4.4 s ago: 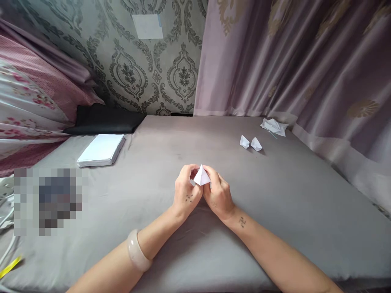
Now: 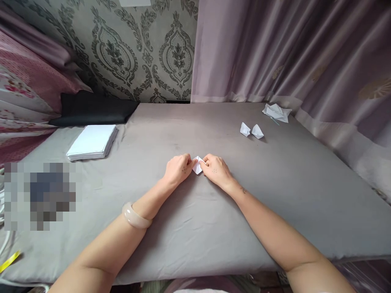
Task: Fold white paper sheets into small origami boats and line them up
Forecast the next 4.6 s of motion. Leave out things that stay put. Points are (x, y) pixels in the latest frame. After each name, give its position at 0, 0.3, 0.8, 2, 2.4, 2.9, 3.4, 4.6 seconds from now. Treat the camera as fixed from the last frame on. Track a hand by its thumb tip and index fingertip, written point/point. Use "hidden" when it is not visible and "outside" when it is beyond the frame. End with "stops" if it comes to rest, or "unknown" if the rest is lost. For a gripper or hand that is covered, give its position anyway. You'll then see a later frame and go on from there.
left hand: (196, 161)/(189, 167) (195, 163)/(197, 166) (194, 173)/(198, 170) (192, 164)/(191, 167) (191, 164)/(191, 166) stops
right hand: (202, 162)/(203, 165) (204, 163)/(196, 160) (207, 166)/(195, 160) (203, 164)/(200, 168) (204, 162)/(201, 167) (205, 163)/(204, 168) stops

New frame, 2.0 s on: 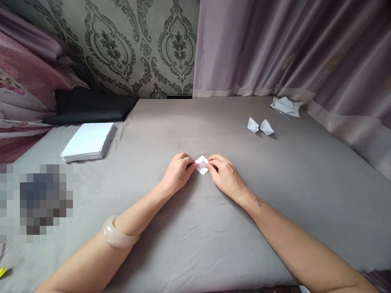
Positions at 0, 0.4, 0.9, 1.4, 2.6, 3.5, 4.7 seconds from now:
left hand: (197, 165)/(195, 168) (196, 164)/(195, 167) (194, 163)/(194, 167) (195, 162)/(193, 167) (193, 163)/(193, 166) (193, 167)/(194, 171) (193, 183)/(204, 177)
right hand: (209, 164)/(205, 169) (209, 162)/(206, 168) (211, 163)/(210, 168) (210, 161)/(210, 166) (209, 162)/(211, 166) (210, 165)/(213, 170) (213, 166)/(214, 171)

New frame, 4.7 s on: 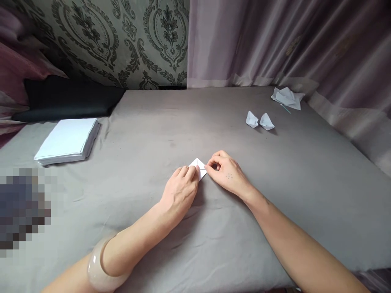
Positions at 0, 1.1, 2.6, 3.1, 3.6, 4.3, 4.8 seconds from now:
left hand: (187, 185)/(199, 177) (174, 171)/(183, 170) (204, 175)/(200, 168) (198, 168)/(195, 170) (189, 175)/(200, 167) (192, 168)/(194, 171) (192, 164)/(192, 168)
right hand: (208, 166)/(209, 171) (201, 183)/(193, 167) (208, 165)/(202, 166) (198, 169)/(195, 168) (203, 162)/(198, 160) (207, 174)/(203, 174) (206, 163)/(207, 170)

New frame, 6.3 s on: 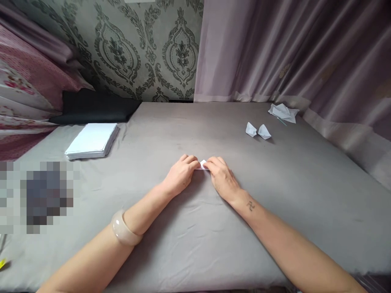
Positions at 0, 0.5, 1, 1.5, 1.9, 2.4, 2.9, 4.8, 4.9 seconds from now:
left hand: (196, 168)/(201, 171) (191, 179)/(198, 178) (200, 169)/(196, 172) (200, 170)/(199, 171) (198, 166)/(198, 164) (203, 172)/(202, 166) (203, 172)/(199, 172) (200, 162)/(204, 168) (204, 166)/(207, 167)
right hand: (210, 168)/(204, 170) (218, 180)/(208, 175) (213, 173)/(212, 178) (210, 169)/(208, 164) (211, 168)/(204, 164) (209, 172)/(201, 159) (203, 169)/(203, 171) (202, 174)/(199, 176) (205, 172)/(201, 175)

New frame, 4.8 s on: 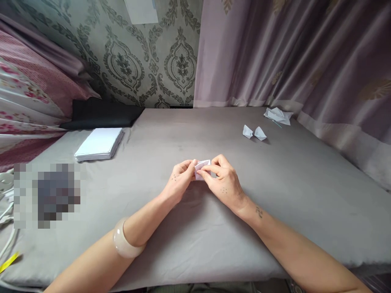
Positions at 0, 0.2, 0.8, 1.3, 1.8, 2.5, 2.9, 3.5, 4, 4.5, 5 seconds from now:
left hand: (199, 160)/(203, 166) (203, 162)/(206, 164) (203, 167)/(206, 168) (204, 168)/(204, 175) (197, 161)/(205, 172) (206, 172)/(202, 166) (204, 170)/(204, 169) stops
right hand: (201, 171)/(199, 173) (204, 169)/(200, 172) (203, 171)/(201, 166) (205, 167)/(204, 173) (204, 167)/(202, 170) (206, 169)/(202, 156) (207, 169)/(203, 158) (205, 164)/(208, 166) (203, 165)/(206, 168) (206, 168)/(203, 165) (202, 173)/(203, 170)

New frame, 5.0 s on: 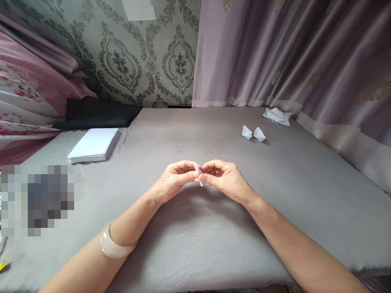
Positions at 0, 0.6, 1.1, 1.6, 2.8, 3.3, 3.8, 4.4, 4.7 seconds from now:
folded white origami paper: (199, 174) (201, 180) (203, 190) (204, 182) (200, 171) (200, 173) (199, 170) stops
left hand: (200, 174)/(201, 172) (201, 179)/(201, 176) (203, 190)/(200, 185) (202, 177)/(203, 183) (202, 168)/(202, 171) (202, 167)/(201, 172) (204, 172)/(201, 174) (201, 167)/(199, 173) (197, 170)/(199, 162)
right hand: (199, 177)/(201, 173) (200, 184)/(204, 180) (203, 192)/(208, 189) (204, 175)/(205, 182) (202, 170)/(203, 163) (201, 169)/(200, 172) (200, 166)/(201, 171) (198, 166)/(200, 171) (202, 167)/(203, 165)

